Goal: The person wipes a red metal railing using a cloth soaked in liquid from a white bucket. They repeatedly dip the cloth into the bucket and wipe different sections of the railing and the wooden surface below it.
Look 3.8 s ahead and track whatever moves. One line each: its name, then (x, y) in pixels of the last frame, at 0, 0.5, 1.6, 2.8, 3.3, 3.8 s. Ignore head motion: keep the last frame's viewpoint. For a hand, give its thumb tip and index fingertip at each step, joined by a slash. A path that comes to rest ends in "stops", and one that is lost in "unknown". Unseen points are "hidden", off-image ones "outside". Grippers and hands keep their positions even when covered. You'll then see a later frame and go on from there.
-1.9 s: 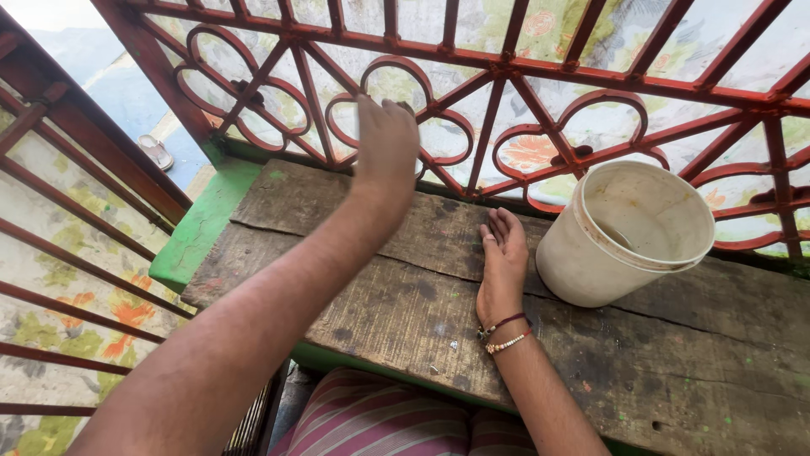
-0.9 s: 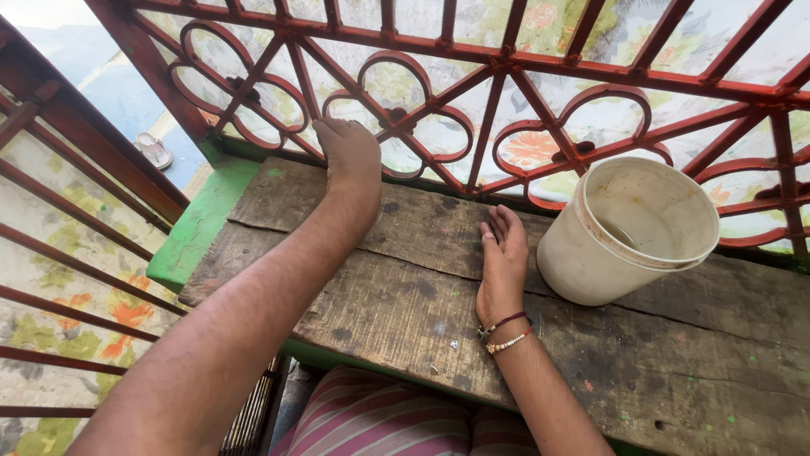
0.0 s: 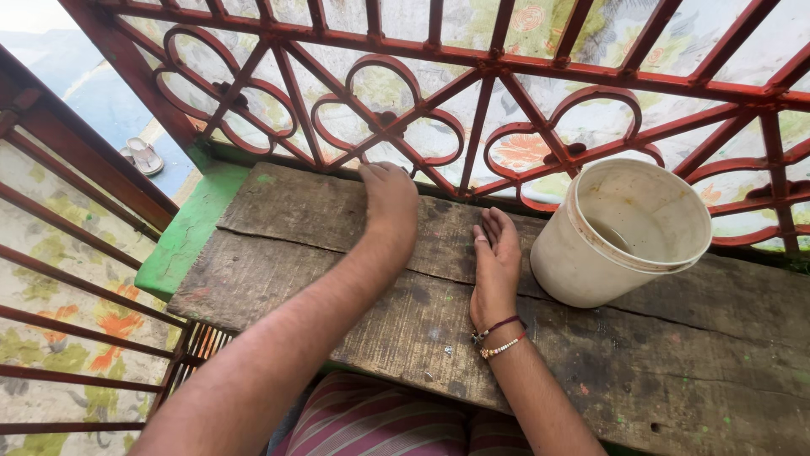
small grey cloth: (340, 161) (329, 173) (310, 117) (309, 89) (292, 72) (311, 75)
left hand: (390, 202)/(384, 168) (333, 181)/(331, 167) (310, 124)/(298, 95) (312, 90)/(297, 108) (301, 71)/(285, 93) (312, 77)/(284, 76)

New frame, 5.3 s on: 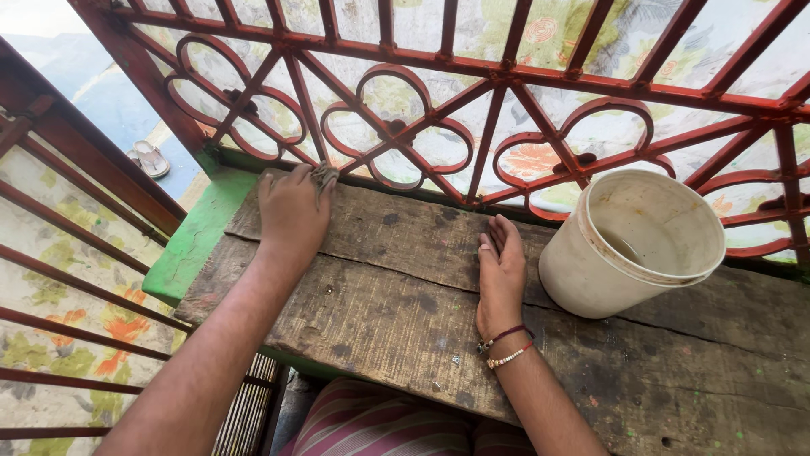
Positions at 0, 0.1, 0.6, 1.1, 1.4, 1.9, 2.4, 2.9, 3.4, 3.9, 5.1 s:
small grey cloth: (324, 176) (325, 170) (329, 162) (331, 155) (325, 162) (330, 158) (316, 147) (349, 148) (342, 121) (342, 119) hidden
left hand: (329, 185)/(314, 184) (331, 174)/(317, 177) (339, 159)/(324, 160) (327, 172)/(319, 169) (324, 175)/(315, 169) (336, 162)/(328, 176) (321, 143)/(317, 150) (357, 137)/(334, 147) (336, 112)/(316, 136) (320, 119)/(321, 121) (309, 117)/(314, 105)

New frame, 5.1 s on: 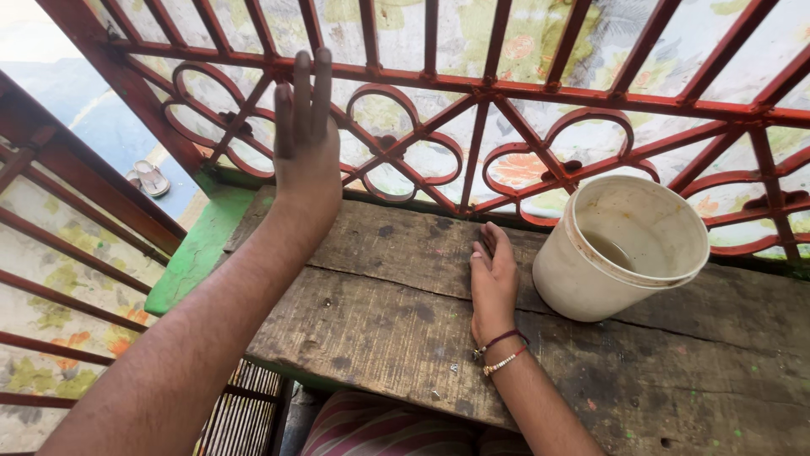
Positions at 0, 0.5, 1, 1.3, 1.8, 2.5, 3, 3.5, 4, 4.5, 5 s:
small grey cloth: hidden hidden (342, 215) (390, 251) (438, 245) (465, 258) (451, 256) (423, 243) (406, 219) stops
left hand: (301, 140)/(306, 128) (308, 149)/(316, 134) (340, 229)/(335, 189) (390, 263)/(380, 224) (449, 251)/(457, 250) (333, 240)/(331, 203) (320, 216)/(321, 170) (306, 211)/(310, 165) stops
right hand: (476, 256)/(487, 224) (476, 255)/(488, 223) (476, 253)/(483, 226) (455, 262)/(454, 232) (450, 261)/(459, 243) (473, 252)/(459, 246) (445, 269)/(460, 241) (435, 244)/(428, 240) (416, 218)/(418, 223) (415, 211)/(411, 208) (413, 218)/(412, 216)

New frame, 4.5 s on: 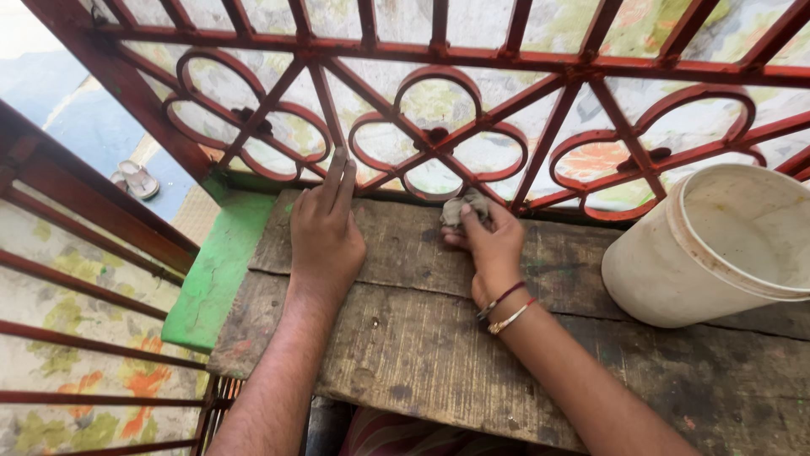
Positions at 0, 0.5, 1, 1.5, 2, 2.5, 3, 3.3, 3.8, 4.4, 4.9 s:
small grey cloth: (463, 212) (458, 214) (458, 211) (460, 211) (450, 215) (442, 210) (462, 194) (481, 183) (454, 168) (453, 175) (469, 180)
right hand: (464, 205)/(457, 201) (461, 213)/(457, 210) (459, 211)/(453, 204) (464, 212)/(455, 203) (454, 229)/(449, 211) (444, 223)/(446, 197) (462, 210)/(466, 191) (484, 197)/(495, 163) (455, 180)/(457, 161) (460, 182)/(454, 146) (482, 190)/(470, 158)

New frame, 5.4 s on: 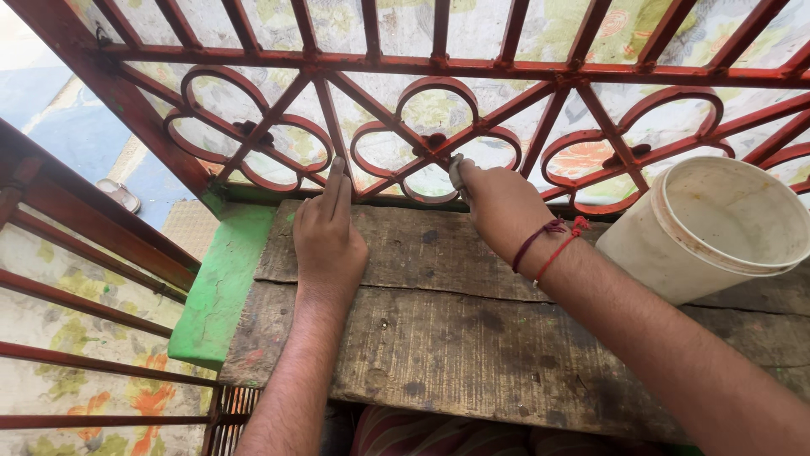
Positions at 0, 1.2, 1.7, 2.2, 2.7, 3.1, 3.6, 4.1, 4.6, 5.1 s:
small grey cloth: (457, 174) (487, 166) (475, 170) (478, 180) (479, 178) (444, 184) (448, 176) (462, 189) (435, 201) (412, 195)
right hand: (471, 187)/(469, 178) (491, 168)/(490, 155) (485, 189)/(481, 151) (491, 189)/(483, 176) (477, 188)/(471, 171) (455, 193)/(451, 165) (462, 188)/(452, 157) (470, 202)/(467, 165) (449, 209)/(445, 200) (417, 192)/(409, 190)

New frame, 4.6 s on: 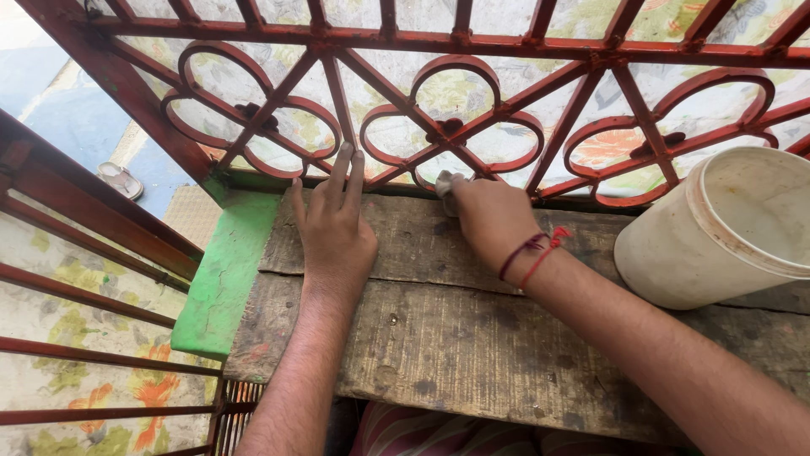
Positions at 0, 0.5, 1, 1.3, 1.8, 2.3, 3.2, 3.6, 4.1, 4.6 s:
small grey cloth: (448, 189) (423, 182) (437, 176) (435, 176) (441, 178) (404, 206) (433, 184) (429, 177) (427, 175) (453, 186)
right hand: (463, 198)/(459, 188) (429, 179)/(420, 177) (447, 183)/(440, 169) (444, 185)/(446, 161) (452, 188)/(453, 164) (428, 208)/(413, 184) (449, 187)/(446, 167) (452, 194)/(432, 160) (435, 192)/(428, 157) (462, 188)/(458, 176)

